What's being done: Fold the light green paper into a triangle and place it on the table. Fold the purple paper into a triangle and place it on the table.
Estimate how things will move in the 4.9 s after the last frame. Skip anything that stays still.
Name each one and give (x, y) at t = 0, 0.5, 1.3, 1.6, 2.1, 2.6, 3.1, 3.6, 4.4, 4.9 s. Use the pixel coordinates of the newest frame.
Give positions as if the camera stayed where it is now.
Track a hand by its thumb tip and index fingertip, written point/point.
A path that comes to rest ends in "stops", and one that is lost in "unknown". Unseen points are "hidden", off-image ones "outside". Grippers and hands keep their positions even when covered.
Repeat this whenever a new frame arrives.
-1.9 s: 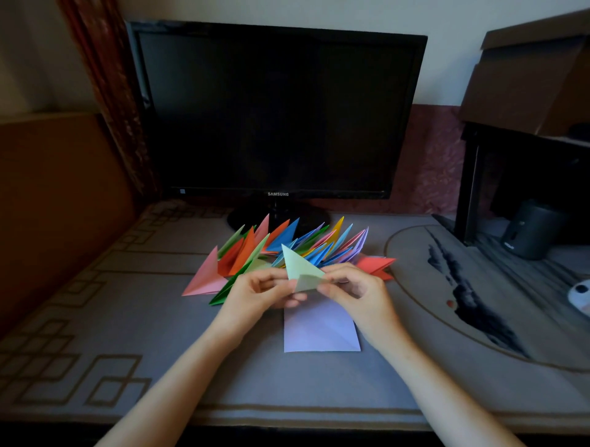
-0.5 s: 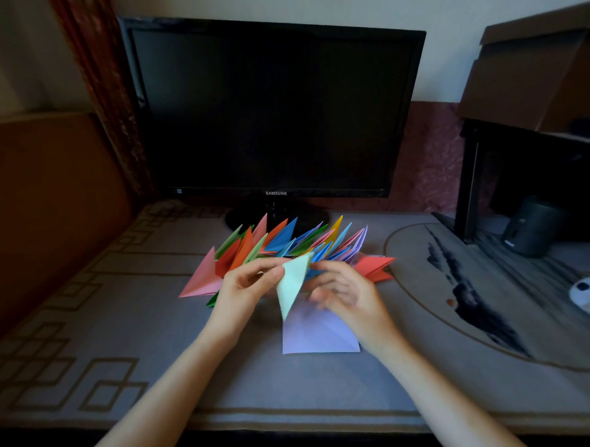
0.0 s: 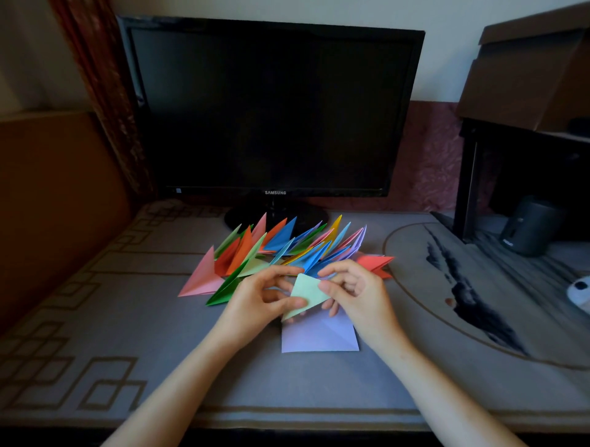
light green paper: (307, 293) (302, 288) (369, 289) (373, 284) (391, 298) stops
purple paper: (319, 327) (319, 327) (319, 327) (318, 320) (314, 317) (312, 294) (303, 288) (306, 279) (316, 273) (314, 266)
left hand: (305, 304)/(304, 271) (296, 294)/(296, 270) (318, 332)/(316, 294) (319, 333)/(316, 290) (315, 329)/(314, 275) (301, 290)/(298, 273) (291, 280)/(291, 272) (313, 295)/(307, 285) (288, 278)/(280, 274) (264, 258)/(271, 239)
right hand: (319, 284)/(320, 277) (325, 286)/(322, 280) (388, 290)/(381, 286) (386, 295)/(385, 280) (317, 298)/(316, 274) (331, 272)/(332, 272) (354, 303)/(314, 282) (317, 290)/(324, 285) (324, 287)/(330, 284) (333, 273)/(329, 283)

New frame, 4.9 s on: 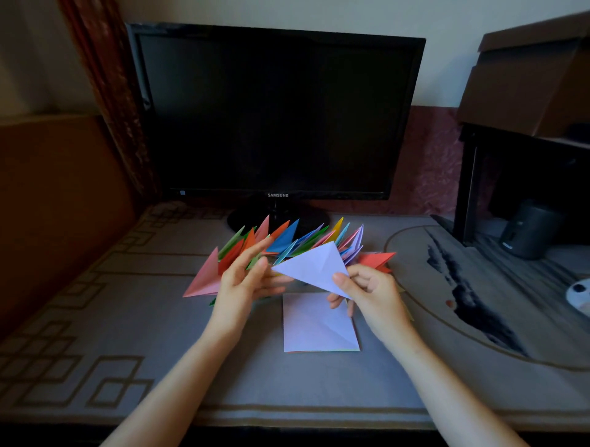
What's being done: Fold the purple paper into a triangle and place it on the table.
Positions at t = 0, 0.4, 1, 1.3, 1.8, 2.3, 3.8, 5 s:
purple paper: (317, 267) (297, 271) (303, 275) (309, 275) (311, 279) (317, 293) (369, 305) (395, 284)
left hand: (268, 259)/(275, 240) (298, 281)/(297, 278) (301, 287)/(309, 294) (310, 290)/(315, 297) (306, 290)/(310, 299) (308, 292)/(311, 290) (310, 296)/(314, 290) (321, 325)/(314, 289)
right hand: (336, 274)/(332, 284) (316, 281)/(315, 282) (320, 291)/(316, 288) (320, 287)/(324, 293) (311, 297)/(315, 280) (314, 289)/(317, 263) (380, 308)/(389, 299) (313, 309)/(316, 277)

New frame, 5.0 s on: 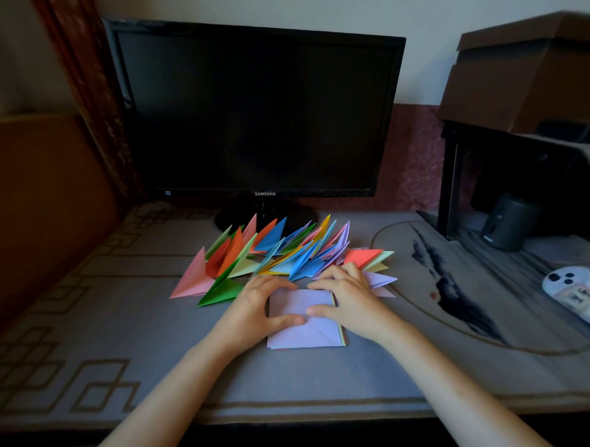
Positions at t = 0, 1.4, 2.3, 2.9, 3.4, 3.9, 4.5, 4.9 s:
purple paper: (305, 319) (301, 274) (308, 279) (301, 269) (287, 265) (289, 280) (290, 273) (299, 270)
left hand: (308, 321)/(301, 286) (292, 270)/(296, 286) (291, 289)/(278, 282) (274, 269)/(267, 264) (281, 276)/(270, 260) (282, 277)/(285, 269) (289, 289)/(295, 281) (303, 294)/(300, 277)
right hand: (301, 306)/(304, 274) (310, 293)/(315, 291) (312, 290)/(319, 285) (315, 293)/(319, 289) (299, 302)/(303, 289) (324, 285)/(304, 264) (308, 292)/(306, 287) (313, 282)/(314, 289)

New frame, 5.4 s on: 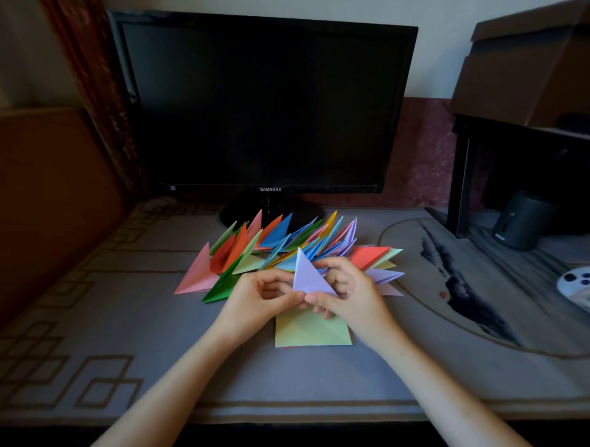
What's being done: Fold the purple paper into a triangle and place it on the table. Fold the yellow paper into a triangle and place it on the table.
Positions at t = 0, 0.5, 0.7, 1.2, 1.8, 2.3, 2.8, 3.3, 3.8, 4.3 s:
purple paper: (310, 277) (307, 274) (301, 281) (312, 286) (365, 262) (354, 275) (367, 258) stops
yellow paper: (313, 327) (313, 327) (313, 327) (313, 327) (313, 327) (313, 327) (310, 316) (307, 314) (306, 296) (299, 285)
left hand: (304, 296)/(306, 287) (296, 283)/(299, 274) (292, 275)/(297, 271) (309, 304)/(304, 274) (290, 289)/(296, 282) (313, 321)/(305, 285) (312, 317)/(305, 285) (312, 318)/(313, 270) (297, 289)/(298, 278) (288, 278)/(292, 274)
right hand: (304, 298)/(312, 268) (307, 294)/(308, 254) (301, 299)/(306, 254) (324, 277)/(324, 270) (387, 262)/(375, 254) (370, 284)/(364, 270) (354, 266)/(339, 259) (312, 301)/(318, 282) (323, 284)/(328, 277) (321, 310)/(310, 282)

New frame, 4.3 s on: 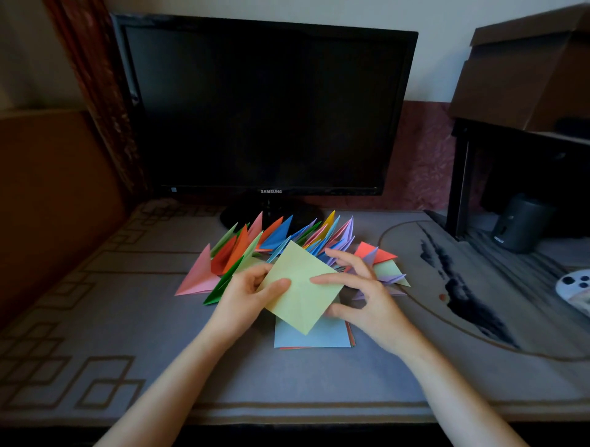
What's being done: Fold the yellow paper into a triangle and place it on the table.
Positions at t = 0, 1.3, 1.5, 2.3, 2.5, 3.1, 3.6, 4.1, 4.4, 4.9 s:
yellow paper: (301, 287) (313, 271) (311, 268) (284, 262) (283, 267) (296, 288) (301, 271) (302, 276) (313, 281) (310, 279)
left hand: (289, 280)/(293, 276) (292, 283)/(278, 279) (282, 271)/(273, 268) (284, 269)/(277, 262) (280, 268)/(279, 258) (295, 285)/(297, 275) (291, 273)/(307, 276) (304, 291)/(302, 285) (311, 300)/(310, 290) (297, 283)/(301, 275)
right hand: (321, 312)/(311, 284) (332, 283)/(327, 278) (331, 281)/(323, 275) (318, 289)/(313, 268) (338, 268)/(325, 258) (319, 300)/(310, 286) (323, 286)/(318, 285) (311, 296)/(318, 278) (307, 301)/(315, 274) (305, 308)/(309, 263)

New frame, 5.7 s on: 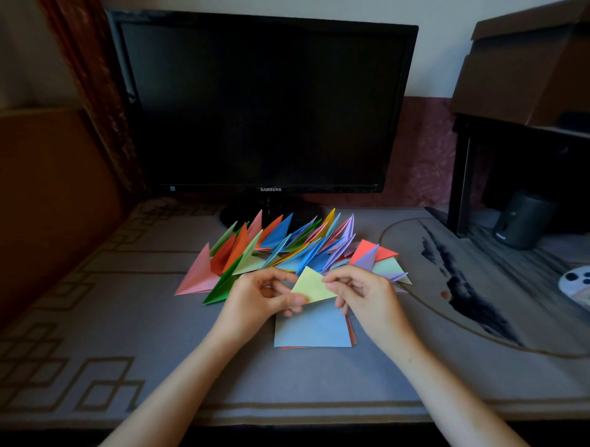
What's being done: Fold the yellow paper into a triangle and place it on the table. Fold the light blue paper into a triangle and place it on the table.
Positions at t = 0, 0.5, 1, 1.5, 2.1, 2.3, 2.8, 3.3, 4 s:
yellow paper: (312, 287) (360, 268) (377, 285) (385, 271) stops
light blue paper: (312, 324) (312, 324) (312, 324) (312, 324) (308, 316) (309, 316) (309, 307) (305, 289) (302, 277)
left hand: (306, 301)/(300, 282) (302, 298)/(304, 290) (316, 320)/(310, 285) (317, 323)/(309, 285) (315, 320)/(311, 279) (315, 319)/(309, 272) (312, 307)/(300, 260) (295, 280)/(290, 266) (291, 277)/(295, 277)
right hand: (329, 284)/(322, 283) (385, 264)/(377, 261) (392, 279)/(387, 279) (394, 267)/(385, 247) (307, 302)/(309, 272) (316, 293)/(323, 287) (328, 273)/(323, 273) (334, 268)/(324, 265) (311, 298)/(308, 289)

